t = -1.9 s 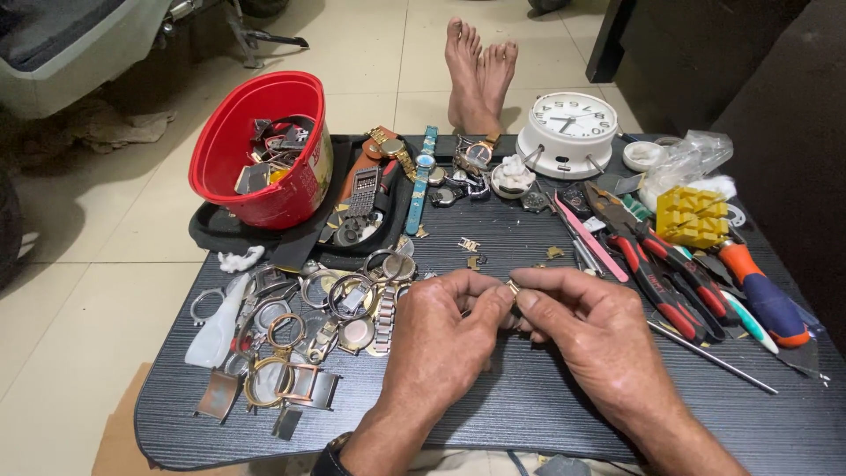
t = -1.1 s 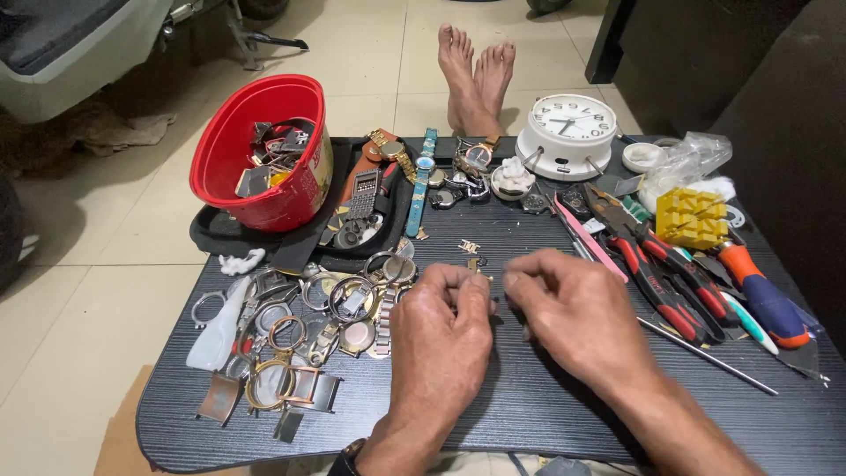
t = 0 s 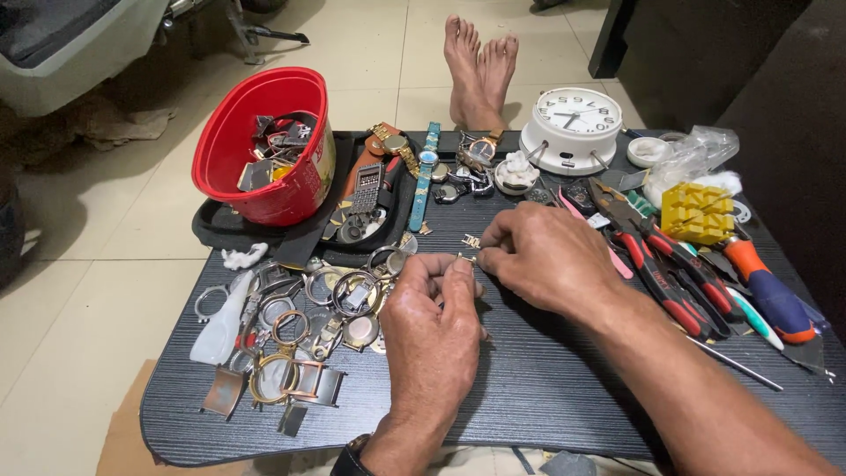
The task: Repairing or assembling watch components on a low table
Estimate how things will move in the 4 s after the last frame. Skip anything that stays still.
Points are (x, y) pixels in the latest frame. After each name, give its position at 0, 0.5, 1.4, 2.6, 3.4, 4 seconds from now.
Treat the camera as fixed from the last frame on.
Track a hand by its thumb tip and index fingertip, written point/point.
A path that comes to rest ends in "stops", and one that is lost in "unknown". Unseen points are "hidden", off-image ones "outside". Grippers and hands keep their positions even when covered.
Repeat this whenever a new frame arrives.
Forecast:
gold metal-band wristwatch: (480, 299) (481, 300) (502, 303) (496, 288) (498, 290) (494, 277)
left hand: (468, 269)/(467, 277) (469, 268)/(468, 274) (485, 275)/(490, 283) (485, 270)/(491, 282) (486, 262)/(494, 270) (482, 259)/(493, 269)
right hand: (491, 258)/(498, 255) (500, 238)/(509, 249) (517, 286)/(508, 258) (510, 290)/(512, 257) (520, 287)/(508, 266) (526, 287)/(519, 265)

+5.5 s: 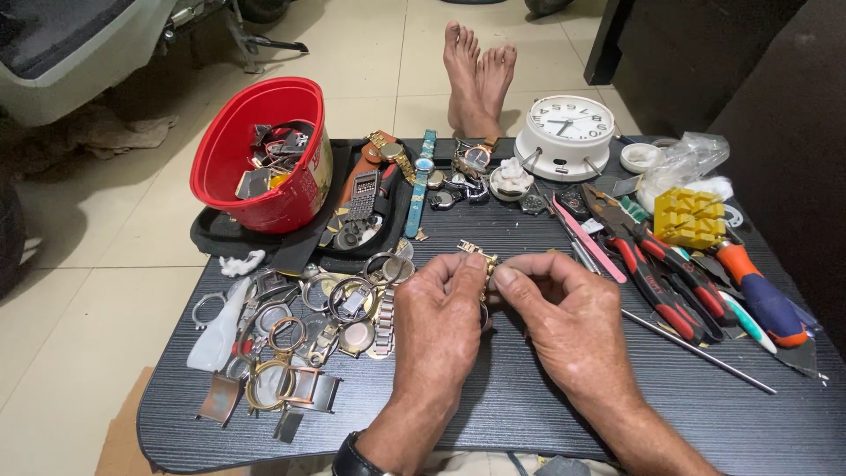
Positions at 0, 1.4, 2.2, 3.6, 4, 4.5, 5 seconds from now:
gold metal-band wristwatch: (486, 297) (486, 297) (490, 297) (496, 299) (495, 298) (505, 302) (504, 307)
small steel-handled hammer: (682, 344) (682, 344) (682, 344) (682, 344) (682, 344) (670, 336) (636, 326)
left hand: (481, 262)/(493, 277) (479, 263)/(496, 272) (482, 267)/(493, 280) (489, 281)/(499, 300) (501, 303)/(507, 296) (507, 307)/(505, 302) (508, 307)/(506, 309)
right hand: (503, 282)/(500, 278) (502, 282)/(499, 281) (501, 289)/(498, 284) (512, 301)/(500, 277) (517, 296)/(512, 296) (606, 311)/(617, 314) (576, 307)/(582, 301)

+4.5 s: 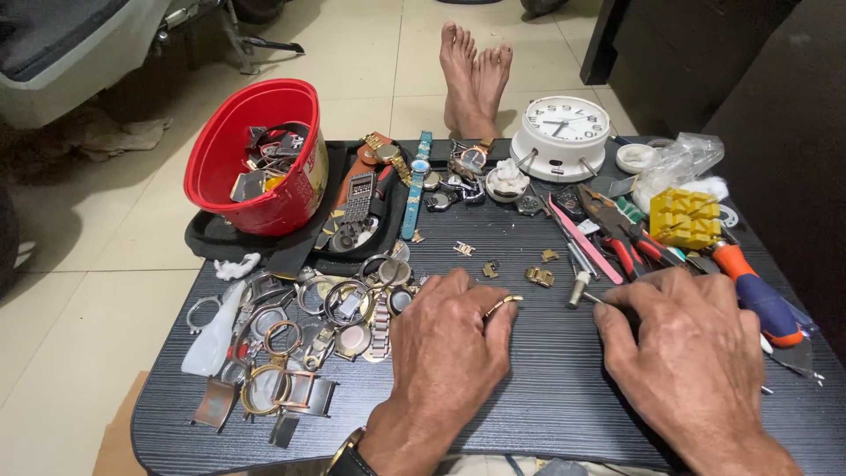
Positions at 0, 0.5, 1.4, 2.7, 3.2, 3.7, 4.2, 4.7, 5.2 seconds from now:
gold metal-band wristwatch: (502, 304) (501, 309) (501, 311) (509, 284) (497, 297) (522, 303) (504, 304) (505, 299) (488, 312)
small steel-handled hammer: (668, 338) (633, 329) (628, 342) (678, 354) (682, 362) stops
left hand: (505, 309)/(502, 305) (506, 309)/(504, 311) (513, 313)/(508, 308) (511, 289)/(508, 287) (513, 293)/(508, 300) (535, 319)/(514, 282) (488, 267)/(488, 269) (472, 264)/(481, 258) (464, 274)/(455, 251)
right hand: (603, 312)/(615, 315) (573, 309)/(580, 304) (570, 306)/(576, 308) (606, 321)/(608, 319) (560, 314)/(557, 301) (544, 295)/(525, 292) (562, 289)/(562, 281) (517, 329)/(517, 287) (502, 275)/(494, 259)

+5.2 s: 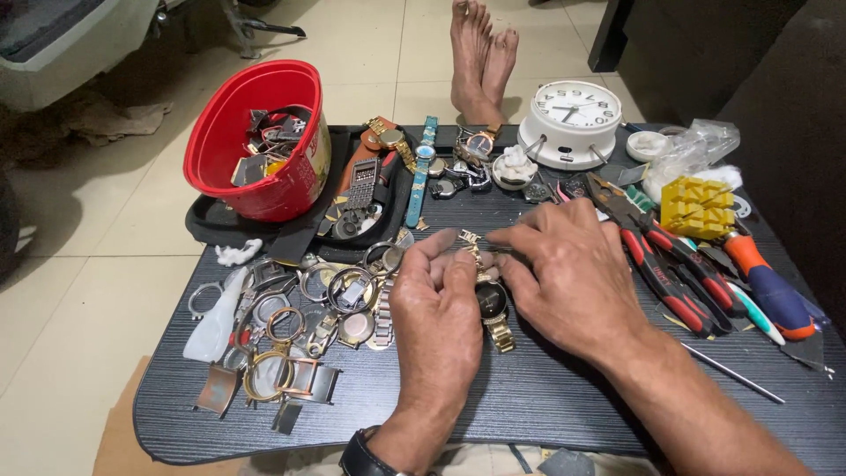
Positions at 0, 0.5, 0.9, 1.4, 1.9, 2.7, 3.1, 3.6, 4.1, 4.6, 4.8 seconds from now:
gold metal-band wristwatch: (490, 299) (494, 308) (508, 317) (493, 283) (489, 256) (499, 302) (497, 313) (484, 295) (465, 252) stops
left hand: (466, 261)/(457, 237) (483, 261)/(487, 245) (503, 272)/(501, 250) (475, 244)/(460, 218) (468, 220)/(458, 208) (498, 255)/(493, 236) (489, 272)/(490, 250) (465, 245)/(461, 229) (448, 217)/(449, 209) (446, 223)/(443, 213) (446, 215)/(441, 209)
right hand: (504, 262)/(496, 246) (529, 243)/(525, 236) (554, 266)/(544, 256) (575, 281)/(560, 250) (527, 331)/(509, 323) (566, 280)/(554, 263) (597, 288)/(576, 268) (567, 277)/(563, 263) (561, 282)/(538, 246) (519, 304)/(517, 306) (527, 307)/(510, 297)

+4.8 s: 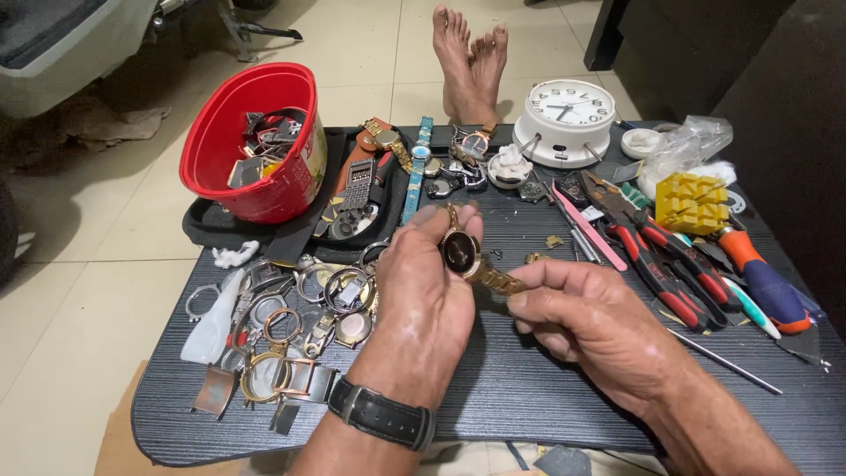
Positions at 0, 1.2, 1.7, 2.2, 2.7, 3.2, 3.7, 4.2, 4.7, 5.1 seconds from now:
gold metal-band wristwatch: (461, 253) (503, 282) (509, 273) (514, 279) (518, 274) (506, 289) (508, 293) (486, 285) (473, 287) (472, 284)
left hand: (441, 211)/(436, 206) (496, 270)/(475, 249) (499, 277)/(485, 253) (501, 282)/(488, 254) (503, 284)/(489, 255) (502, 282)/(484, 251) (503, 284)/(505, 296) (478, 282)/(484, 289) (463, 266)/(469, 277) (466, 266)/(470, 274)
right hand: (522, 303)/(506, 293) (530, 263)/(521, 252) (524, 269)/(515, 254) (528, 273)/(526, 249) (526, 275)/(538, 247) (523, 288)/(512, 266) (526, 295)/(509, 278) (527, 283)/(516, 262) (502, 274)/(480, 263) (491, 272)/(483, 265)

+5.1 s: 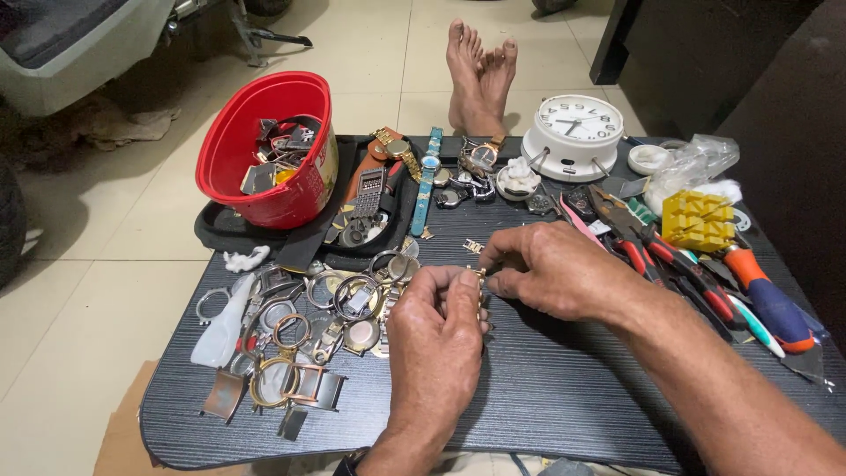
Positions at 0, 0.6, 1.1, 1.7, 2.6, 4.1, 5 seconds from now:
gold metal-band wristwatch: (481, 299) (484, 298) (483, 300) (484, 301) (493, 308) stops
left hand: (476, 281)/(479, 289) (477, 279)/(480, 287) (476, 280)/(481, 288) (476, 278)/(481, 288) (482, 270)/(491, 280) (485, 268)/(496, 275) (487, 266)/(498, 276)
right hand: (500, 287)/(491, 279) (503, 288)/(490, 280) (501, 287)/(501, 284) (499, 285)/(504, 286) (513, 272)/(512, 244) (519, 281)/(523, 263) (515, 283)/(516, 266)

